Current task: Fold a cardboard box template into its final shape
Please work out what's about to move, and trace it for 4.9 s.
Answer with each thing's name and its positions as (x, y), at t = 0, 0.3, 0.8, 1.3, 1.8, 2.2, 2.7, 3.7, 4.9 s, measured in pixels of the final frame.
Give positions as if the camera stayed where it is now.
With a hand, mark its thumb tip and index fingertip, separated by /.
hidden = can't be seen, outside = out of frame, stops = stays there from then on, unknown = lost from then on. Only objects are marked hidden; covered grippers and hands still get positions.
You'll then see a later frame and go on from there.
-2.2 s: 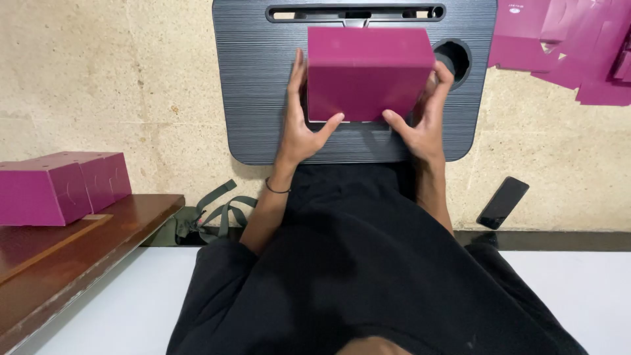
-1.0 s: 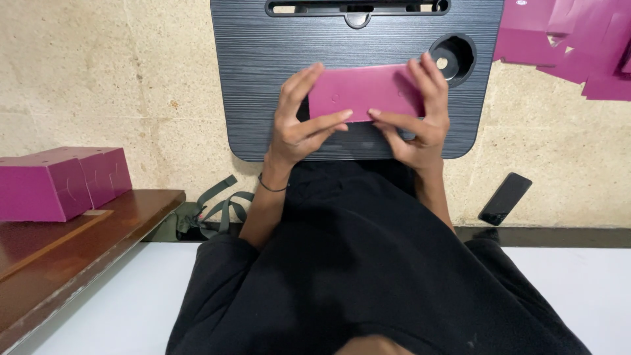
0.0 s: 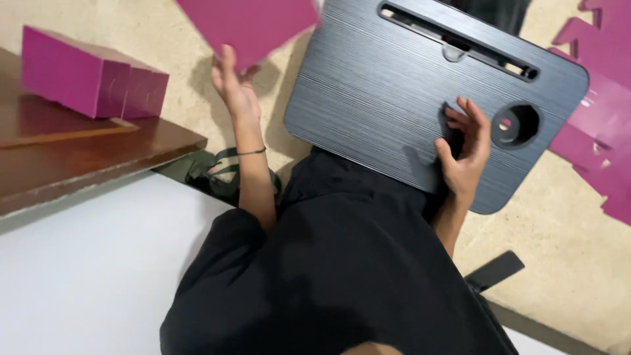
assembled magenta cardboard box: (251, 24) (198, 67) (188, 85) (184, 87) (177, 92) (173, 97) (183, 99) stops
flat magenta and white box template: hidden hidden hidden hidden hidden hidden hidden (599, 137) outside
left hand: (226, 51)/(226, 45) (191, 91)/(192, 94) (178, 109)/(189, 119) (233, 79)/(218, 55) (214, 87)/(189, 52) (210, 93)/(183, 58) (248, 40)/(227, 19) (379, 66)/(377, 28) (375, 67)/(373, 28)
right hand: (437, 139)/(470, 103) (435, 128)/(458, 103) (430, 130)/(452, 105) (430, 131)/(448, 106) (430, 129)/(447, 108) (432, 126)/(446, 107) (475, 136)/(487, 120) (542, 126)/(536, 152) outside

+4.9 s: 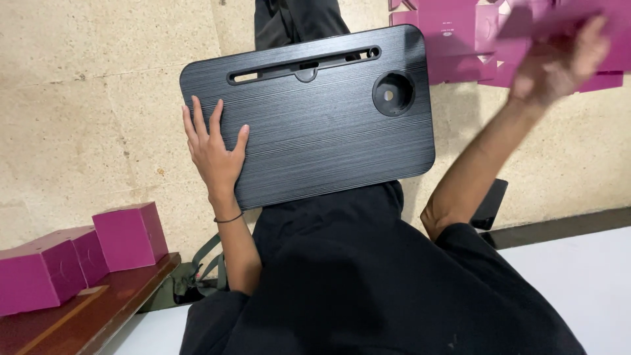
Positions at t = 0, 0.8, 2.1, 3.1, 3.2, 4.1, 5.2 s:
flat magenta and white box template: (557, 22) (350, 118) (345, 118) (351, 120) (351, 120) (351, 120) (347, 123)
left hand: (245, 126)/(221, 101) (271, 159)/(267, 146) (268, 132)/(266, 137) (301, 117)/(299, 117) (302, 116)/(298, 118) (295, 108)/(295, 113) (254, 164)/(244, 159)
right hand: (591, 26)/(592, 22) (289, 150)/(297, 154) (292, 153)/(299, 153) (308, 120)/(307, 110) (307, 123)/(303, 109) (304, 126)/(300, 108) (300, 124)/(301, 112)

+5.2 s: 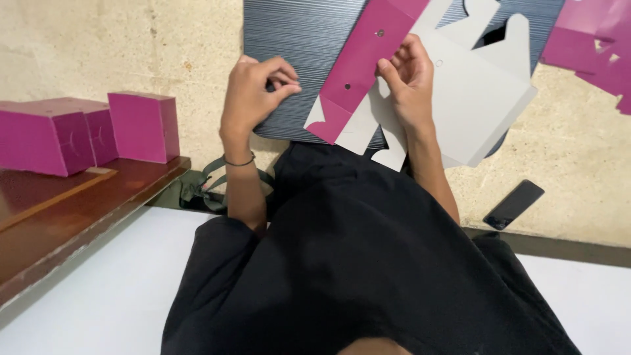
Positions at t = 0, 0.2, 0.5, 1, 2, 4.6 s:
flat magenta and white box template: (429, 74) (434, 70) (434, 74) (435, 73) (435, 74) (266, 49)
dark gray lap desk: (389, 54) (389, 54) (389, 54) (389, 54) (389, 54) outside
left hand: (305, 90)/(297, 80) (318, 67)/(315, 66) (337, 75)/(329, 69) (368, 78)/(361, 70) (368, 81)/(355, 61) (246, 106)/(206, 44)
right hand: (380, 57)/(386, 42) (380, 56)/(384, 39) (363, 73)/(357, 60) (352, 86)/(361, 65) (364, 78)/(366, 79) outside

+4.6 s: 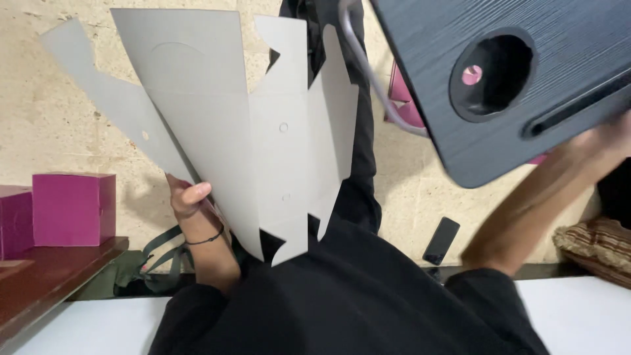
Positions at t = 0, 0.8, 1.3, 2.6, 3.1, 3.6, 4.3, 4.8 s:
flat magenta and white box template: (232, 133) (205, 171) (338, 108) (304, 112) (300, 117) (289, 124) (280, 117) (271, 115)
dark gray lap desk: (513, 64) (328, 103) (313, 121) (307, 129) (320, 135) stops
left hand: (214, 180)/(177, 132) (215, 186)/(209, 153) (281, 137)/(256, 109) (256, 121)/(210, 73) (258, 128)/(205, 89) (339, 122)/(341, 75) (353, 98)/(355, 66) (345, 81)/(351, 55)
right hand: outside/(622, 25) (335, 174)/(332, 168) (337, 174)/(329, 169) (413, 108)/(410, 112) (395, 117)/(407, 107) (369, 112)/(374, 97) (369, 65)/(370, 92) (357, 69)/(362, 90)

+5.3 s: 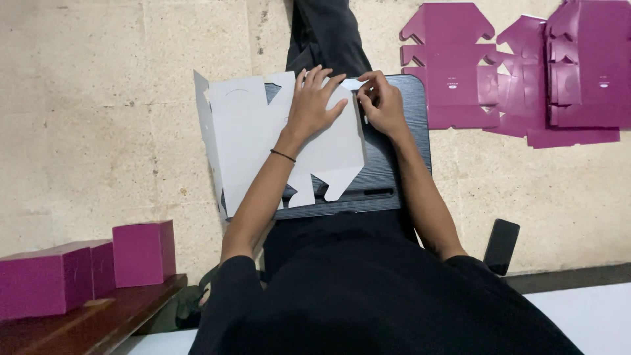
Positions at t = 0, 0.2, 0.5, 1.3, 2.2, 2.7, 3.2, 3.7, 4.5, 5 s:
left hand: (347, 101)/(344, 77) (347, 99)/(344, 76) (358, 124)/(346, 77) (357, 119)/(345, 78) stops
right hand: (362, 97)/(360, 80) (355, 104)/(354, 85) (349, 104)/(356, 86) (349, 99)/(358, 76) (347, 108)/(358, 77) (348, 106)/(358, 77) (347, 93)/(359, 78) (350, 99)/(358, 77) (351, 103)/(358, 78) (350, 95)/(358, 78)

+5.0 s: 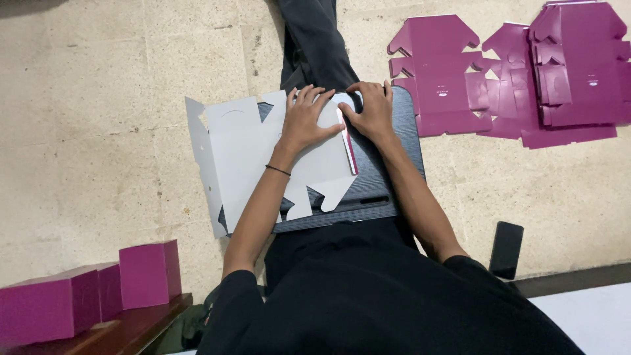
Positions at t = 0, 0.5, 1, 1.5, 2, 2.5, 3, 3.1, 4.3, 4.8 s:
left hand: (345, 129)/(333, 91) (341, 120)/(333, 90) (340, 119)/(332, 90) (341, 118)/(332, 89) (341, 118)/(331, 89) (341, 119)/(332, 89) (356, 140)/(332, 89) (357, 140)/(333, 89) (341, 111)/(333, 94) (337, 105)/(322, 91)
right hand: (340, 107)/(347, 90) (343, 118)/(348, 91) (343, 132)/(347, 94) (347, 145)/(343, 109) (347, 154)/(343, 119) (347, 168)/(343, 133) (350, 169)/(346, 150) (350, 170)/(345, 152) (340, 165)/(344, 156) (337, 164)/(345, 157)

